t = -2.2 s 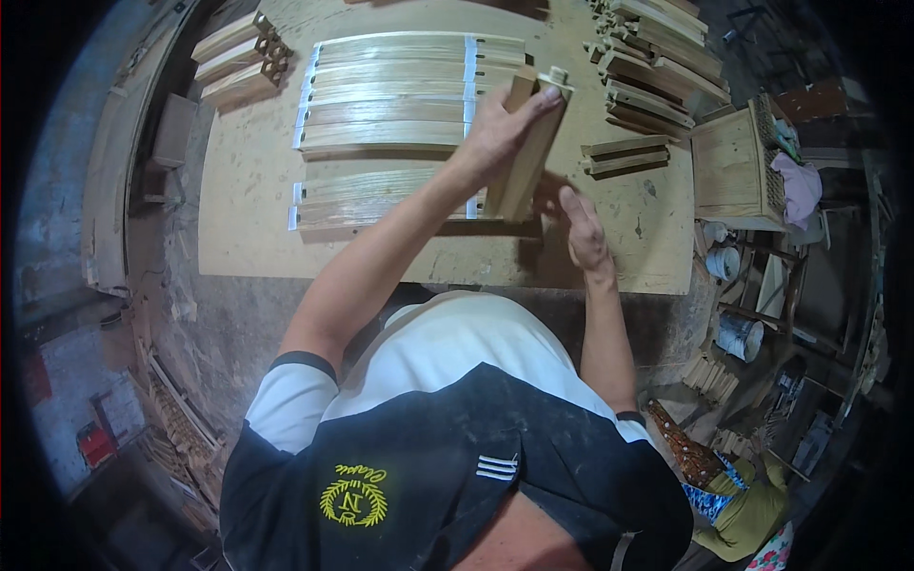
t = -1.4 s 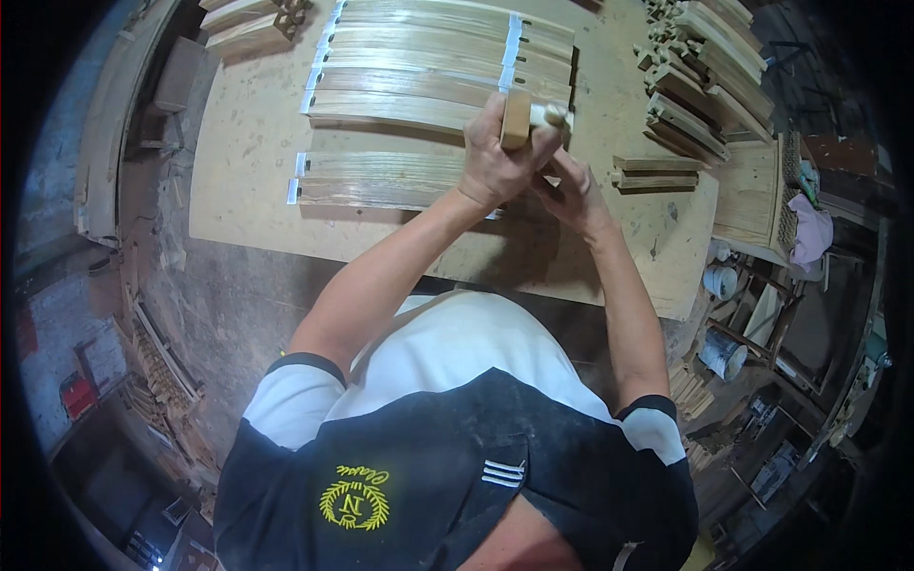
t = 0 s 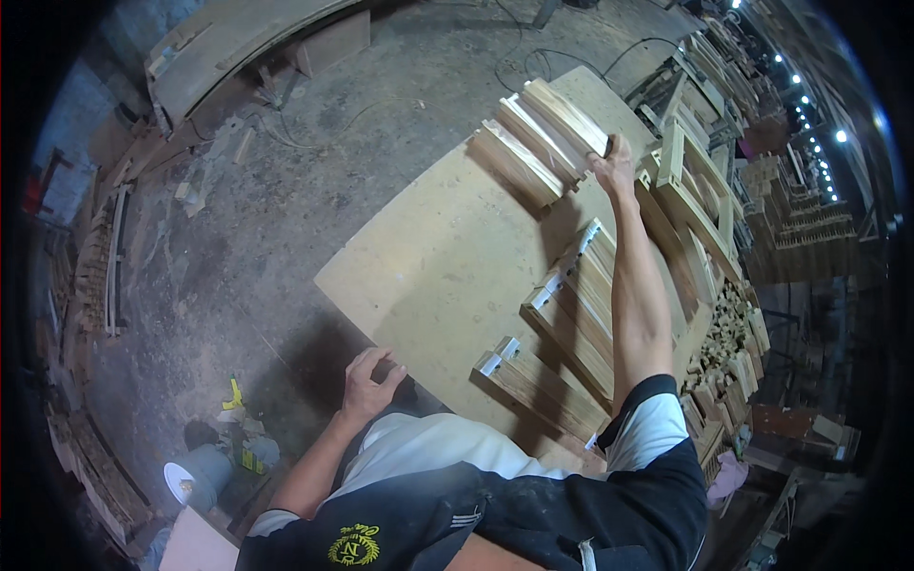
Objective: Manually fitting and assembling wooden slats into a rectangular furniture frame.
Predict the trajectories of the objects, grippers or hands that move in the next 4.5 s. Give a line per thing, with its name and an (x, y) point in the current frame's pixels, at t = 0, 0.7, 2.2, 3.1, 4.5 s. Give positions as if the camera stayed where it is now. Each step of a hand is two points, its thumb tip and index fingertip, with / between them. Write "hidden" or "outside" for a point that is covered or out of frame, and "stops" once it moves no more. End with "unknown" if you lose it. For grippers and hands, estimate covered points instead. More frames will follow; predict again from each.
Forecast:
thick wooden crosspiece with tenons: (567, 114) (572, 366) (559, 350) (529, 350) (529, 350)
long curved wooden rail: (553, 385) (553, 385) (553, 385) (545, 438) (646, 425)
left hand: (402, 370)/(391, 353) (464, 330)/(462, 315) (576, 390)/(565, 331) (474, 363)/(471, 367) (564, 348)/(573, 312)
right hand: (593, 152)/(608, 139) (610, 348)/(624, 331) (516, 360)/(531, 346) (630, 495)/(625, 487) (701, 461)/(702, 452)

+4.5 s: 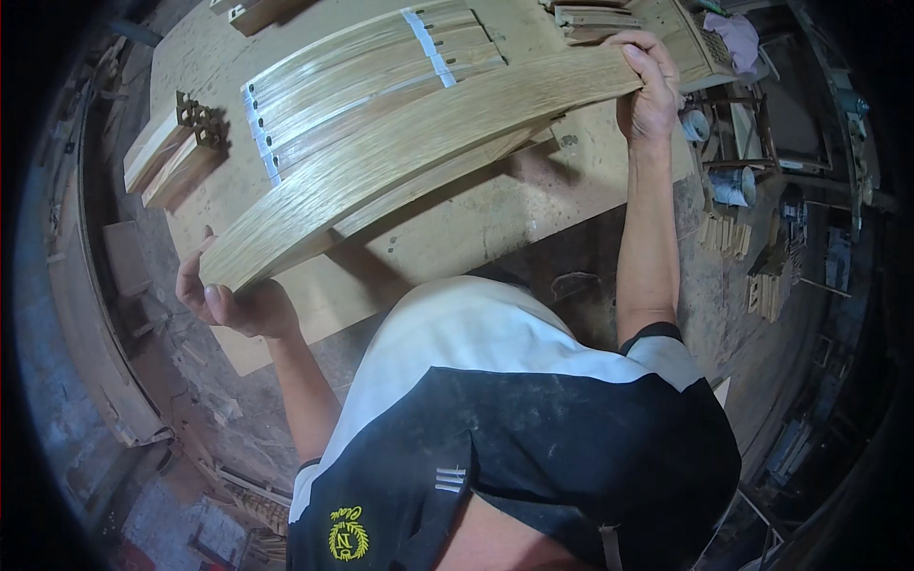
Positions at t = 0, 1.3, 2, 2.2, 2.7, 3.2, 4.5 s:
short wooden crosspiece with tenons: hidden (539, 124) (528, 122) (524, 119) (503, 110) (479, 72) hidden
thick wooden crosspiece with tenons: (301, 239) (301, 239) (301, 239) (301, 239) (292, 238) (281, 201) hidden
long curved wooden rail: (428, 193) (428, 193) (428, 193) (428, 193) (401, 196) (402, 182) hidden
long curved wooden rail: (421, 140) (456, 102) (428, 120) (430, 133) (377, 111) (356, 56) hidden
left hand: (209, 289)/(199, 248) (478, 142)/(407, 113) (435, 117)/(344, 90) (335, 125)/(223, 62) (304, 234)/(290, 221) (310, 217)/(287, 199) (235, 186)/(233, 180)
right hand: (632, 50)/(616, 40) (500, 126)/(517, 90) (495, 135)/(511, 87) (498, 136)/(510, 95) (497, 127)/(507, 91) (479, 97)/(494, 78) (542, 42)/(541, 60)

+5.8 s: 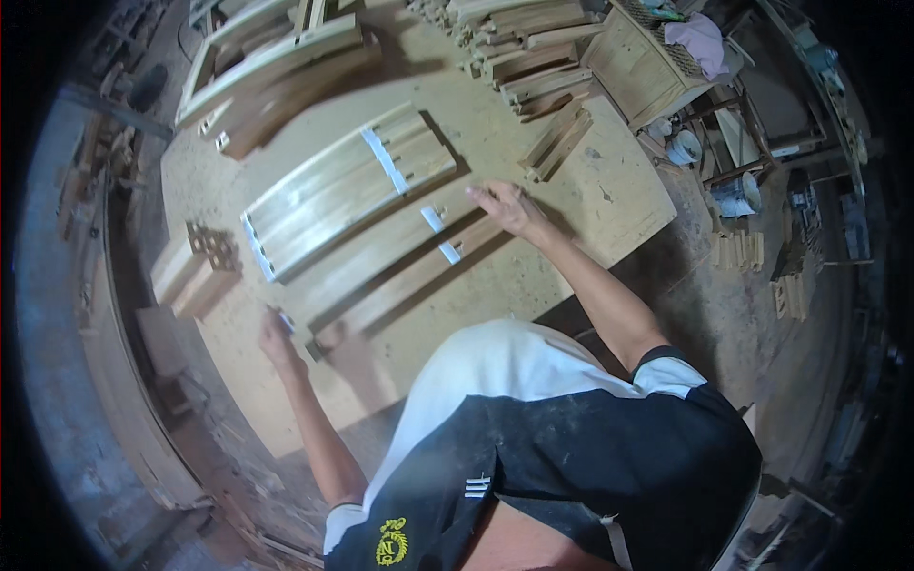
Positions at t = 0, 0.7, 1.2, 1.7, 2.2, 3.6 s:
long curved wooden rail: (383, 253) (367, 285) stops
short wooden crosspiece with tenons: (561, 147) (552, 157) (539, 238) (488, 238) (442, 219) (418, 276)
left hand: (269, 313)/(283, 310) (390, 297)/(362, 272) (520, 226)/(532, 178) (476, 241)/(462, 234) (427, 157)/(422, 169) (315, 408)/(292, 405)
right hand: (470, 200)/(484, 198) (557, 171)/(545, 171) (592, 216)/(551, 232) (517, 227)/(503, 201) (463, 236)/(461, 225) (227, 263)/(204, 232)

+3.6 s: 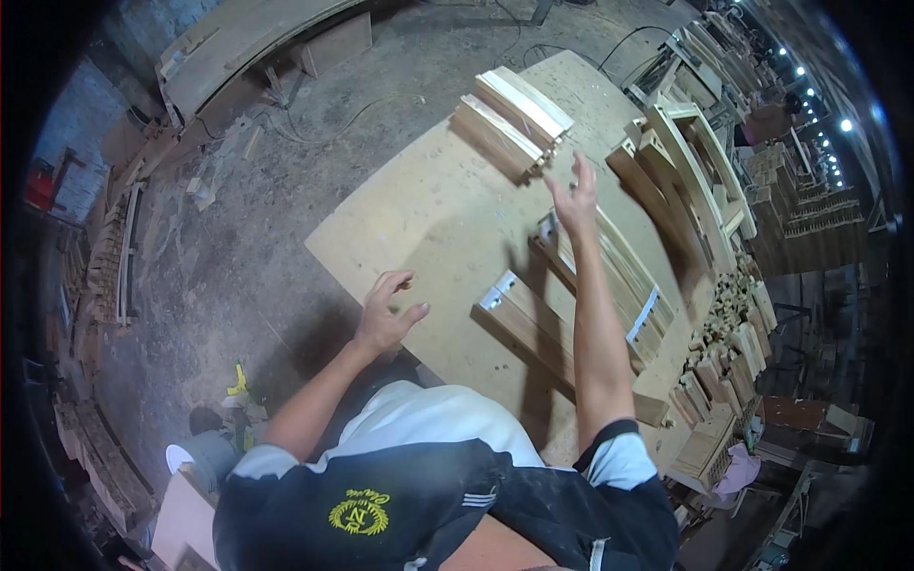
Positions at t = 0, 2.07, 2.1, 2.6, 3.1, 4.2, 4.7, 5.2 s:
long curved wooden rail: (550, 328) (550, 328) (550, 328) (620, 318) (625, 351) (635, 347) (633, 349) (607, 340)
short wooden crosspiece with tenons: (643, 408) (643, 408) (643, 408) (643, 408) (643, 408) (648, 429) (646, 420) (640, 420)
left hand: (424, 309)/(413, 276) (486, 246)/(486, 246) (486, 251)/(483, 253) (494, 203)/(520, 220) (559, 262)/(567, 232) (643, 394)/(647, 352) (655, 416)/(661, 357) (657, 391)/(616, 332)
right hand: (548, 180)/(577, 153) (600, 419)/(603, 416) (617, 428)/(616, 426) (689, 402)/(685, 392) (705, 441)/(713, 430) (615, 403)/(663, 392) (618, 396)/(649, 383) (614, 396)/(639, 387)

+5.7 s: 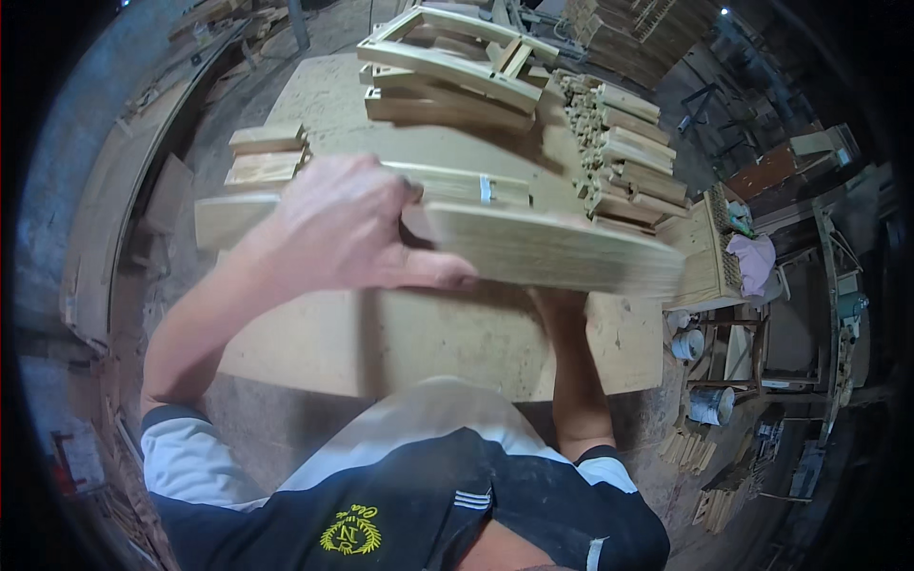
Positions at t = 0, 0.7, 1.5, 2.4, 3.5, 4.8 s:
long curved wooden rail: (457, 240) (462, 128) (466, 55) hidden hidden hidden
long curved wooden rail: (428, 235) (428, 235) (422, 301) (416, 293) stops
long curved wooden rail: (429, 215) (429, 215) (424, 279) (435, 268) (411, 265) (411, 265)
short wooden crosspiece with tenons: hidden hidden hidden hidden (618, 286) (515, 264)
left hand: (454, 271)/(388, 216) (470, 172)/(462, 133) (328, 270)/(328, 260) (336, 227)/(332, 222) (500, 338)/(491, 307) (537, 251)/(513, 247)
right hand: (515, 244)/(552, 220) (542, 270)/(556, 270) (524, 297)/(535, 292) (535, 254)/(536, 255) (589, 319)/(597, 306) (505, 292)/(508, 275)

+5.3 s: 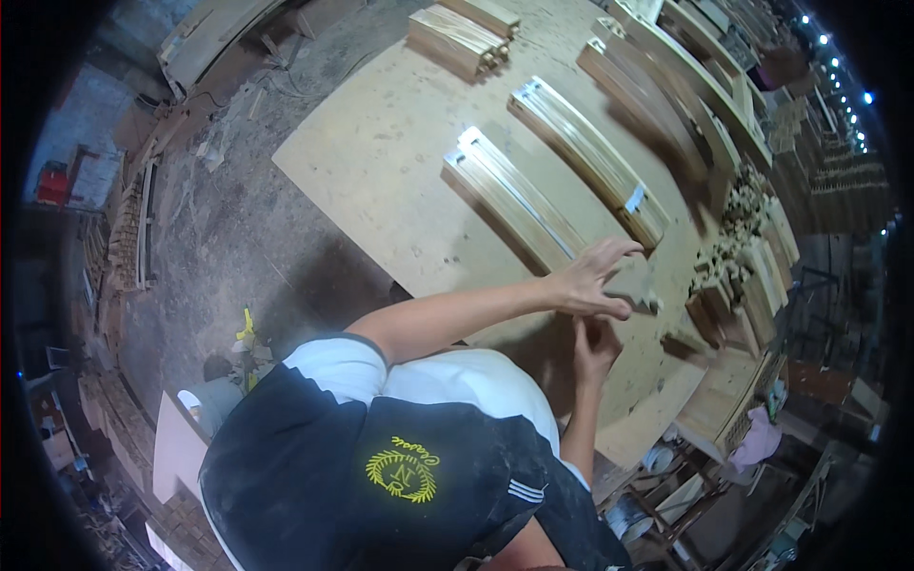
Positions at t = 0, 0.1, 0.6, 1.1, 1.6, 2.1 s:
thick wooden crosspiece with tenons: (481, 13) (481, 13) (481, 13) (435, 58) (438, 138) (474, 159)
left hand: (630, 303)/(636, 250) (578, 267)/(584, 211) (335, 174)/(335, 159) (364, 111)/(403, 125) (413, 96)/(468, 117) (446, 132)/(468, 142)
right hand: (580, 317)/(589, 317) (550, 317)/(557, 317) (524, 35)/(554, 18) (453, 107)/(460, 73) (409, 210)/(448, 172) (438, 214)/(463, 191)

